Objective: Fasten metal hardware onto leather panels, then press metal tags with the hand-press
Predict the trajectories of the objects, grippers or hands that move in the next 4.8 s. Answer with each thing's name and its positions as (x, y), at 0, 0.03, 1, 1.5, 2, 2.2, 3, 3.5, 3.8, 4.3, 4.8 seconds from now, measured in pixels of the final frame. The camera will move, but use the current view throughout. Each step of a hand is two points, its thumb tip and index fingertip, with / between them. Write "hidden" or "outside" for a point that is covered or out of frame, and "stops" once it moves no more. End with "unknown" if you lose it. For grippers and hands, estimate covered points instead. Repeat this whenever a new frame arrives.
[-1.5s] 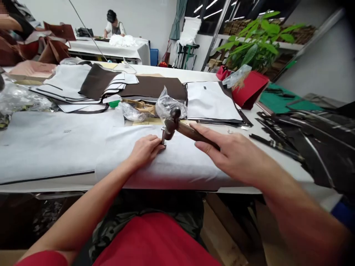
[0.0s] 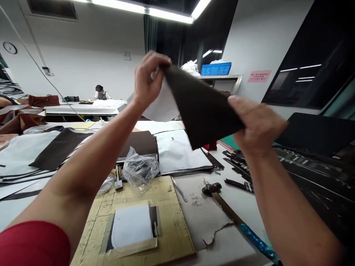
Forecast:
brown leather panel with white backing: (191, 103) (188, 110) (175, 153) stops
brown leather panel with white backing: (17, 211) (17, 211) (0, 258) outside outside (135, 257) (122, 250) stops
small silver backing plate: hidden hidden hidden hidden hidden hidden hidden hidden hidden (95, 172) (121, 236)
left hand: (161, 70)/(169, 66) (159, 83)/(167, 79) outside unknown
right hand: (197, 151)/(196, 138) (196, 151)/(195, 138) (97, 204)/(96, 192) (14, 220)/(15, 208) (211, 234)/(196, 223) (171, 211)/(169, 196) (95, 177)/(96, 174) (101, 178)/(102, 175) (100, 180)/(100, 178) (90, 173)/(95, 171) (126, 240)/(122, 236)

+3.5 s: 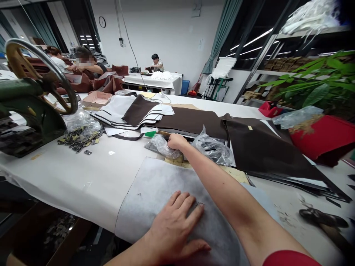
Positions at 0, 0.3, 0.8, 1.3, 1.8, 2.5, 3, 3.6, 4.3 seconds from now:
small silver backing plate: hidden hidden (176, 141) (197, 206) (198, 205) (197, 206) (201, 206) stops
small black cover patch: hidden hidden hidden hidden hidden hidden hidden (207, 149) (200, 197)
left hand: (210, 251)/(204, 208) (205, 247)/(202, 210) (210, 248)/(201, 213) (204, 242)/(201, 210) (204, 241)/(201, 212) (203, 240)/(203, 211) (205, 239)/(202, 212) (206, 238)/(203, 214) (204, 240)/(201, 211)
right hand: (170, 147)/(169, 144) (170, 148)/(168, 146) (175, 141)/(176, 140) (205, 212)/(197, 206) (205, 209)/(199, 206) (206, 212)/(198, 206) (215, 172)/(208, 168) (209, 153)/(210, 154) (204, 199)/(200, 197)

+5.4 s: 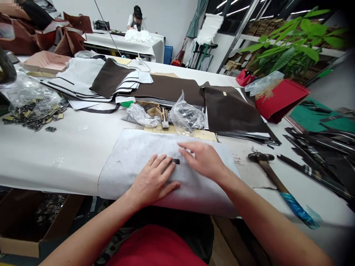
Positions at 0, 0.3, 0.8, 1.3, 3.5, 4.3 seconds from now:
steel punch tool: (165, 119) (164, 118) (190, 148) (196, 147) (180, 149) hidden
left hand: (178, 184)/(176, 164) (178, 184)/(175, 164) (177, 184)/(176, 165) (179, 185)/(177, 164) (177, 163)/(173, 165) (183, 141)/(181, 139)
right hand: (179, 151)/(174, 147) (161, 122)/(164, 122) (181, 158)/(179, 155) (186, 155)/(183, 150) unknown

